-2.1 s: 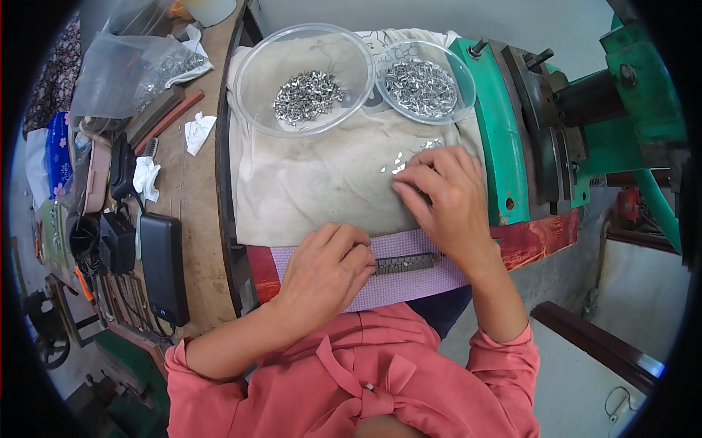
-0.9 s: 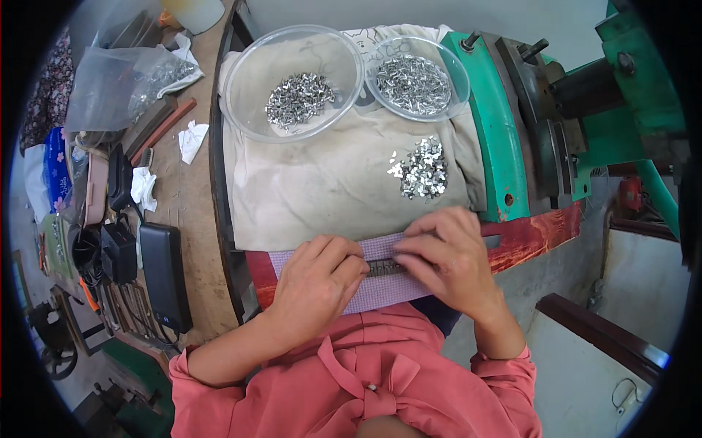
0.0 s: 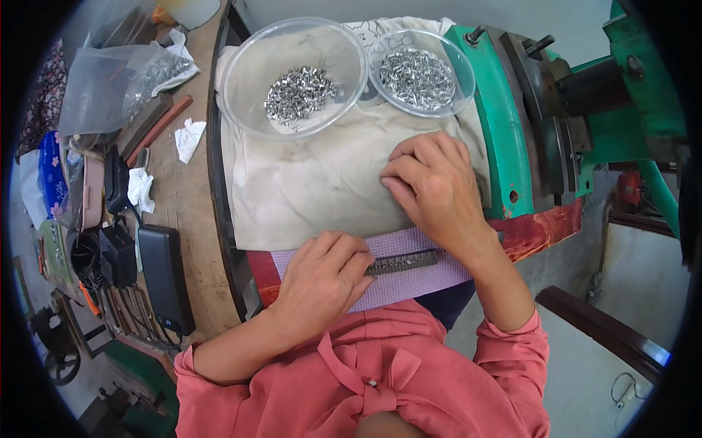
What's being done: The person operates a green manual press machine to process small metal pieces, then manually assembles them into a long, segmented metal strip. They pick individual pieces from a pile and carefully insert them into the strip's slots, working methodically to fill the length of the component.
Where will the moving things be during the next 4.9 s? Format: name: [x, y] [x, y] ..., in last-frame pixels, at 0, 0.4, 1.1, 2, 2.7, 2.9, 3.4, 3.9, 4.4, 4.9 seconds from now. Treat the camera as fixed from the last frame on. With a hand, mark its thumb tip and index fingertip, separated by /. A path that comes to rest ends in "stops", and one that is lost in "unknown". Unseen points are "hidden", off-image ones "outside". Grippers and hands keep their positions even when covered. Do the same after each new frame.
dark slotted metal strip: [396, 263] [386, 260] [385, 261] [385, 260] [373, 261] [374, 261] [392, 259] stops
left hand: [363, 282]/[368, 263] [354, 279]/[357, 259] [357, 269]/[356, 260] [376, 274]/[376, 252] [363, 274]/[364, 255] [369, 275]/[368, 254] [382, 265]/[381, 257] stops
right hand: [392, 182]/[396, 175] [384, 185]/[394, 175] [390, 181]/[392, 176] [420, 257]/[422, 248] [407, 200]/[408, 194] [404, 210]/[406, 204] [402, 213]/[403, 209] [404, 215]/[406, 210] [417, 254]/[419, 248] [422, 244]/[421, 238]

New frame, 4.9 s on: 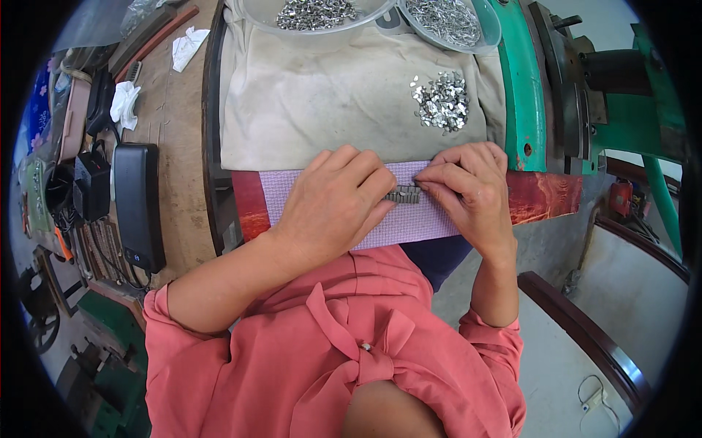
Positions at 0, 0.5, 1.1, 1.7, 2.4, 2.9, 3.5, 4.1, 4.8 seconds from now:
dark slotted metal strip: [396, 194] [397, 196] [397, 196] [404, 197] [373, 195] stops
left hand: [383, 207]/[385, 188] [382, 207]/[387, 189] [382, 208]/[386, 190] [384, 209]/[388, 194] [389, 182]/[389, 177] [348, 136]/[356, 128] [356, 133]/[356, 124] unknown
right hand: [427, 185]/[426, 178] [428, 187]/[420, 183] [425, 183]/[421, 180] [406, 135]/[402, 124] [398, 134]/[412, 128] [402, 135]/[408, 128] [403, 134]/[409, 125] [405, 132]/[412, 128] [421, 201]/[425, 194]

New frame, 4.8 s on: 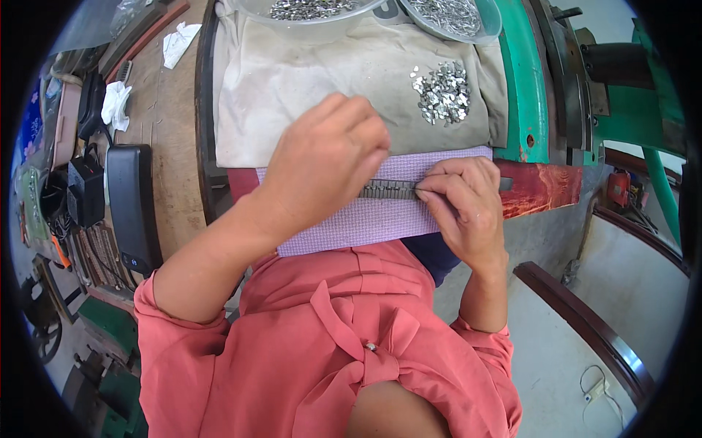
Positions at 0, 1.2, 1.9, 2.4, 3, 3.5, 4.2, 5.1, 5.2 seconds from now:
dark slotted metal strip: [378, 189] [378, 189] [394, 189] [408, 191] [393, 194] [397, 191] [374, 189] [366, 188] [367, 189]
left hand: [375, 153]/[373, 144] [344, 151]/[348, 140] [373, 179]/[380, 168] [385, 198]/[392, 190] [384, 205]/[391, 183] [376, 203]/[384, 186] [336, 206]/[346, 180] [315, 208]/[327, 182] [316, 208]/[327, 183]
right hand: [423, 194]/[428, 187] [433, 129]/[435, 120] [426, 129]/[434, 119] [435, 175]/[444, 166] [411, 202]/[416, 192] [429, 196]/[434, 184] [411, 201]/[419, 191] [406, 210]/[408, 187] [407, 209]/[411, 185]

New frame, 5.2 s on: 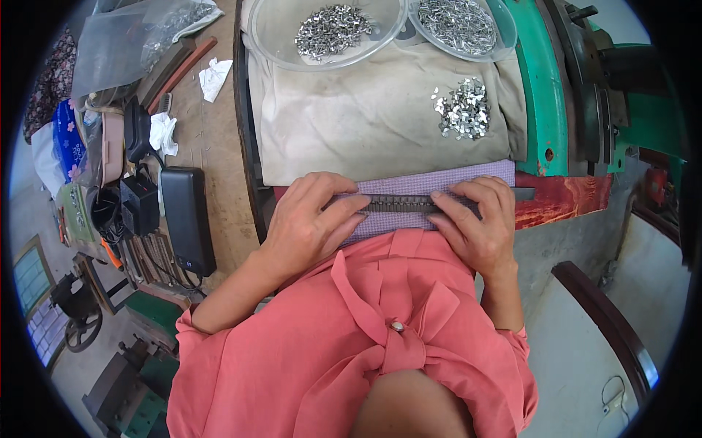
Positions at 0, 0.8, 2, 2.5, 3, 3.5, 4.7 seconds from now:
dark slotted metal strip: [396, 203] [400, 204] [400, 178] [402, 178] [402, 176] [401, 176] [395, 181]
left hand: [353, 218]/[361, 198] [353, 216]/[357, 198] [356, 194]/[357, 170] [357, 193]/[356, 170] [356, 192]/[357, 169] [356, 192]/[356, 173] [360, 194]/[357, 184]
right hand: [435, 218]/[436, 198] [432, 222]/[440, 191] [438, 190]/[445, 171] [438, 191]/[450, 170] [438, 190]/[449, 166] [425, 198]/[431, 186] [399, 209]/[396, 198]

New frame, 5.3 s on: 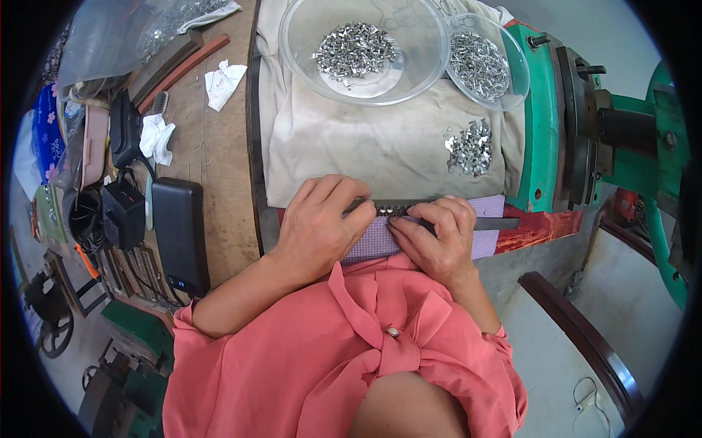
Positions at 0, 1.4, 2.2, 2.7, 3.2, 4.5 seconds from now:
left hand: [365, 220]/[361, 211] [366, 217]/[364, 202] [365, 213]/[369, 198] [379, 208]/[384, 203] [371, 198]/[374, 190] [357, 183]/[359, 173]
right hand: [396, 228]/[399, 223] [412, 212]/[415, 203] [422, 173]/[423, 166] [411, 171]/[418, 160] [413, 167]/[418, 162] [405, 207]/[408, 205]

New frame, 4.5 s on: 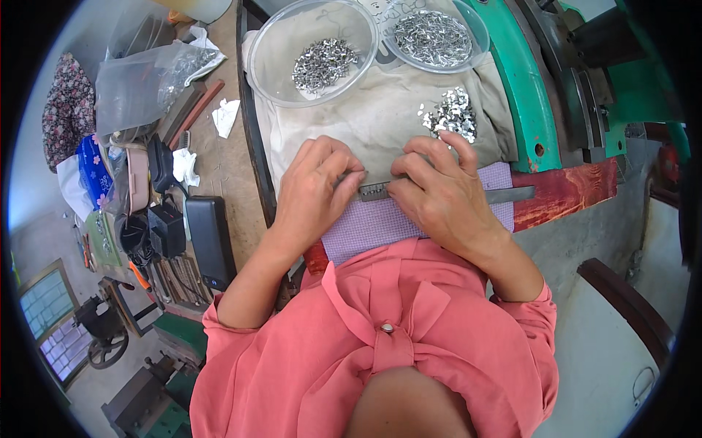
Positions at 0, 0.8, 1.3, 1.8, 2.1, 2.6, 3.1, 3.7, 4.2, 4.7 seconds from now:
dark slotted metal strip: [381, 191] [407, 184] [403, 191] stops
left hand: [355, 178]/[353, 169] [379, 192]/[376, 185] [364, 210]/[363, 186] [367, 208]/[365, 185] [368, 203]/[366, 182] [381, 203]/[380, 193] [379, 202]/[378, 195] [382, 206]/[378, 184] [369, 208]/[366, 183] [385, 203]/[386, 192]
right hand: [400, 193]/[403, 191] [443, 197]/[449, 174] [440, 201]/[445, 181] [443, 205]/[449, 185] [444, 203]/[451, 185] [441, 204]/[448, 188] [441, 205]/[447, 189] [442, 205]/[448, 189] [442, 204]/[449, 185] [466, 111]/[469, 97]

